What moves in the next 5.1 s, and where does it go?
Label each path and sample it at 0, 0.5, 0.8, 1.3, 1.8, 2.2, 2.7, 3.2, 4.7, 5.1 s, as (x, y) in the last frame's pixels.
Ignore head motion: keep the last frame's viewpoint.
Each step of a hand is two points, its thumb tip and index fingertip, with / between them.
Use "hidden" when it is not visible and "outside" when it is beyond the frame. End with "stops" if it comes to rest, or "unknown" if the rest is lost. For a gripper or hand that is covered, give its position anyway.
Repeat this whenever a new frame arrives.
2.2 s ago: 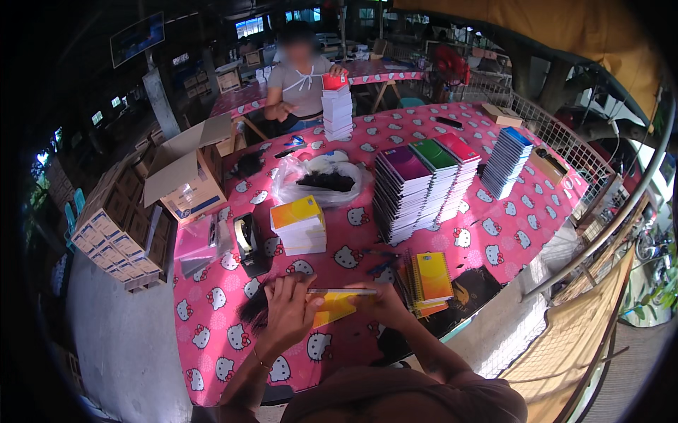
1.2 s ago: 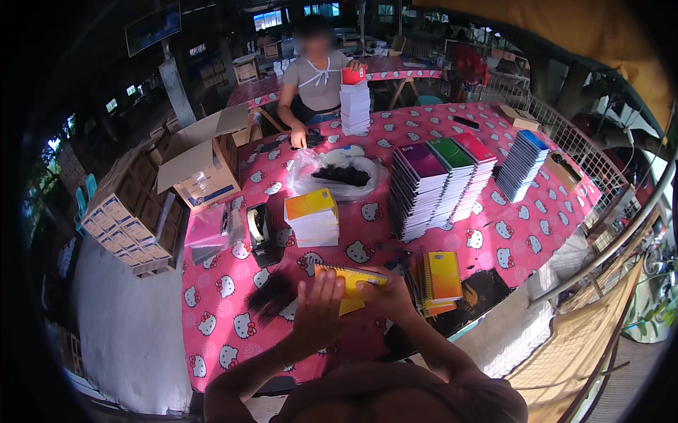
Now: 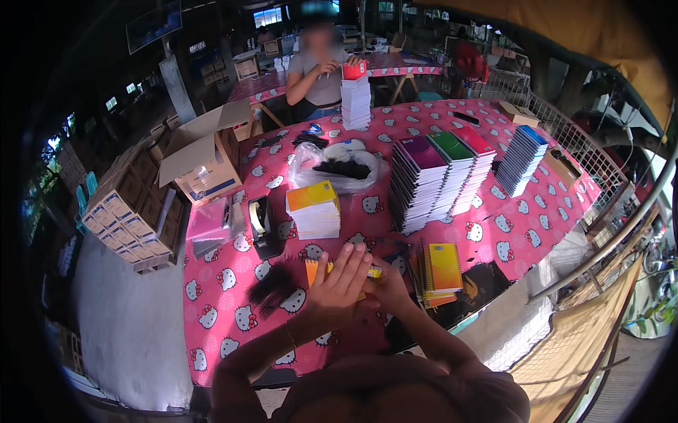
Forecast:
yellow spiral notebook: (343, 273) (350, 274) (352, 275) (359, 280) (381, 279) (439, 263) stops
yellow spiral notebook: (354, 289) (354, 289) (354, 289) (354, 289) (354, 289) (344, 289) (357, 341) (349, 329) (345, 302) (345, 289)
black spiral coil: (341, 262) (358, 269) (363, 271) (370, 276) hidden hidden hidden hidden hidden hidden
left hand: (372, 295)/(369, 261) (363, 276)/(362, 257) (366, 278)/(363, 262) (366, 283)/(368, 270) (367, 266)/(368, 249) (351, 311)/(347, 283) (352, 362)/(353, 339) (347, 339)/(345, 331) (297, 306)/(294, 297) (284, 277)/(281, 265)
right hand: (357, 282)/(357, 257) (355, 283)/(361, 240) (356, 284)/(363, 242) (388, 279)/(386, 273) (401, 290)/(392, 273) (420, 297)/(435, 255) (377, 359)/(363, 339) (364, 332)/(360, 320) (355, 307)/(352, 299) (359, 292)/(357, 286)

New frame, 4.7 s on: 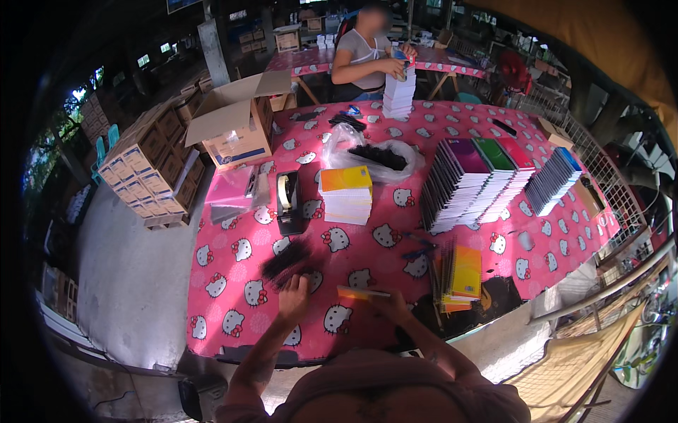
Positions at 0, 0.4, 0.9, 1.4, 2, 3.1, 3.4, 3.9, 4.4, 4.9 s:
yellow spiral notebook: (363, 294) (369, 280) (371, 279) (372, 279) (371, 281) (371, 276) (368, 273) (364, 265) (368, 277) (402, 278)
black spiral coil: hidden hidden (317, 279) (314, 271) (324, 268) (335, 255) (348, 258) (352, 250) (384, 262) (415, 273)
left hand: (310, 289)/(309, 279) (303, 258)/(302, 246) (330, 274)/(331, 266) (328, 265)/(321, 273) (345, 279)/(344, 267) (371, 286)/(360, 249) (371, 289)/(364, 256) (392, 298)/(383, 252) (391, 279)/(394, 257) (412, 281)/(417, 266)
right hand: (368, 299)/(366, 291) (376, 285)/(374, 278) (378, 282)/(376, 272) (380, 283)/(377, 271) (380, 286)/(377, 275) (374, 284)/(374, 268) (372, 282)/(373, 260) (376, 276)/(386, 239) (381, 283)/(401, 236) (429, 281)/(426, 264)

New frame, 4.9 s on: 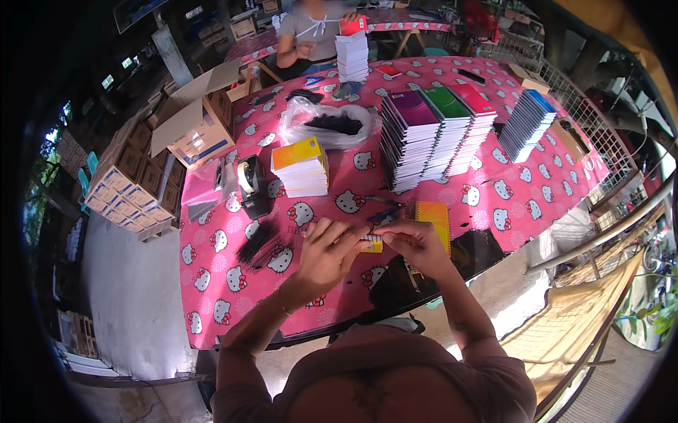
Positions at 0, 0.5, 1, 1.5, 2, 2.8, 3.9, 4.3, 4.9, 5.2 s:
yellow spiral notebook: (355, 244) (398, 258) (433, 227) (425, 232) (420, 262) hidden hidden (422, 245) (415, 230) (409, 228)
stack of yellow spiral notebooks: (429, 231) (429, 231) (429, 231) (422, 243) (420, 258) (418, 290) (418, 287) (420, 247) (414, 235) (409, 233)
blue-handled pliers: (386, 213) (386, 213) (386, 213) (386, 213) (386, 213) (386, 213) (386, 213) (386, 213) (367, 206) (358, 205)
left hand: (363, 246)/(364, 230) (389, 260)/(394, 248) (403, 212)/(397, 205) (411, 223)/(415, 223) (394, 222)/(421, 235) (405, 247)/(428, 269) (418, 245)/(437, 263) (388, 222)/(410, 229) (370, 220)/(370, 209) (374, 226)/(373, 225)
right hand: (383, 244)/(376, 227) (406, 253)/(408, 242) (444, 227)/(454, 211) (426, 226)/(425, 223) (414, 270)/(446, 241) (384, 314)/(454, 298) (396, 306)/(453, 284) (422, 237)/(423, 213) (415, 221)/(411, 219) (409, 220)/(408, 222)

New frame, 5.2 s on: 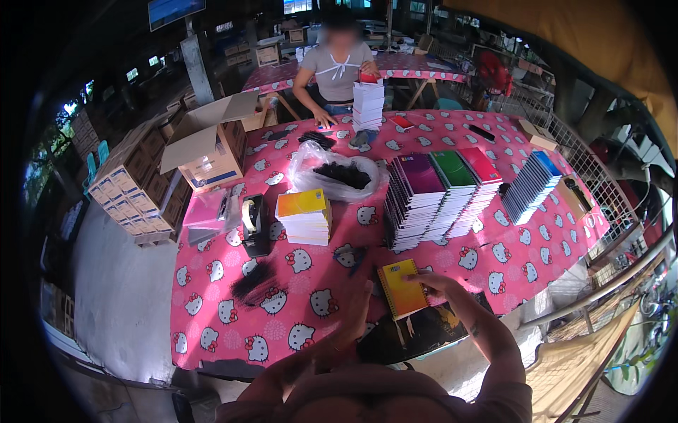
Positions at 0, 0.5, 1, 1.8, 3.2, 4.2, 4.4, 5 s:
small stack of unbound yellow notebooks: (303, 209) (303, 209) (303, 209) (325, 215) (282, 224) (319, 299) (318, 296) (313, 278)
left hand: (368, 282)/(368, 280) (404, 280)/(402, 276) (280, 251)/(264, 236) (286, 220)/(300, 223) (270, 221)/(272, 222) (312, 311)/(289, 282) (309, 306)/(288, 279) (309, 292)/(311, 280)
right hand: (403, 279)/(402, 280) (407, 274)/(405, 276) (351, 260)/(351, 247) (341, 217)/(330, 218) (317, 239)/(325, 223) (334, 315)/(341, 277) (331, 309)/(335, 279) (337, 263)/(342, 256)

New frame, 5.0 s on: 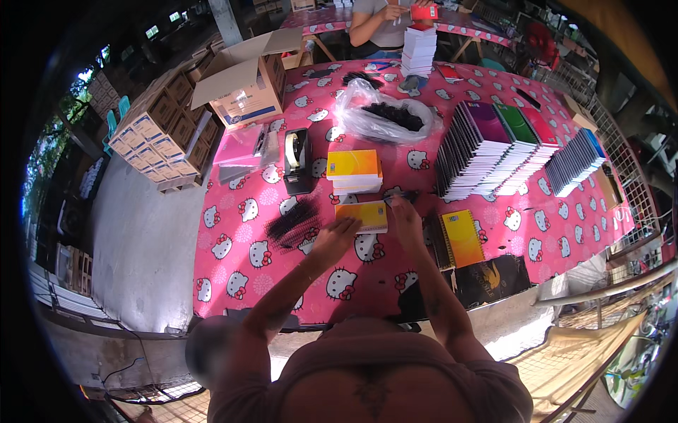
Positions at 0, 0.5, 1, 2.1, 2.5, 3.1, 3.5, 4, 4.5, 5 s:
yellow spiral notebook: (361, 215) (361, 211) (360, 206) (370, 253) (375, 257) (374, 258) (378, 250) (376, 253) (377, 253) (382, 249)
black spiral coil: hidden hidden hidden hidden hidden (302, 236) (322, 247) (322, 243) (334, 253) (322, 242)
left hand: (355, 234)/(358, 222) (354, 230)/(358, 222) (353, 220)/(353, 215) (334, 244)/(339, 226) (370, 269)/(374, 246) (321, 246)/(319, 231) (334, 246)/(335, 238) (338, 245)/(337, 232) (368, 267)/(367, 250) (338, 239)/(334, 236)
right hand: (388, 205)/(392, 198) (393, 226)/(392, 215) (387, 234)/(386, 217) (378, 252)/(379, 243) (378, 263)/(380, 250) (380, 259)/(379, 250) (385, 251)/(384, 241) (384, 252)/(383, 241) (386, 254)/(385, 243) (391, 251)/(390, 239)

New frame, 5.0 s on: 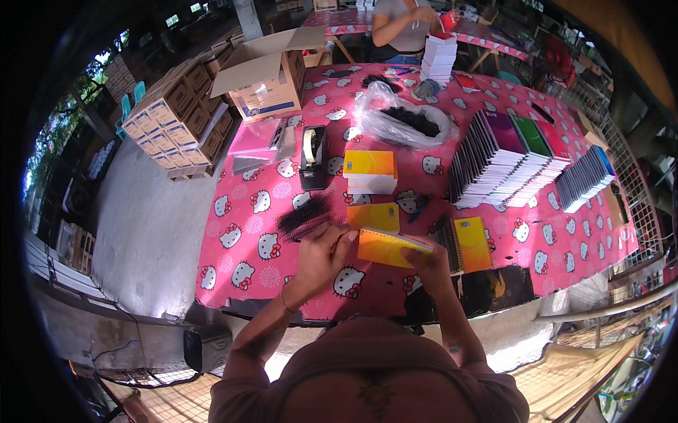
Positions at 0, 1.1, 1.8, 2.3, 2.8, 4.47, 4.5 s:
yellow spiral notebook: (393, 249) (391, 246) (384, 233) (380, 232) (382, 231) (468, 240) (469, 241)
black spiral coil: (335, 237) (359, 217) (367, 216) (369, 215) (385, 224) hidden hidden
left hand: (351, 236)/(348, 233) (383, 251)/(363, 203) (395, 253)/(376, 202) (405, 262)/(399, 213) (411, 265)/(407, 221) (450, 259)/(463, 251) (446, 257)/(460, 249)
right hand: (402, 252)/(401, 240) (400, 247)/(400, 233) (386, 242)/(387, 221) (395, 237)/(402, 202) (398, 238)/(417, 196) (463, 273)/(488, 247) (466, 273)/(491, 248)

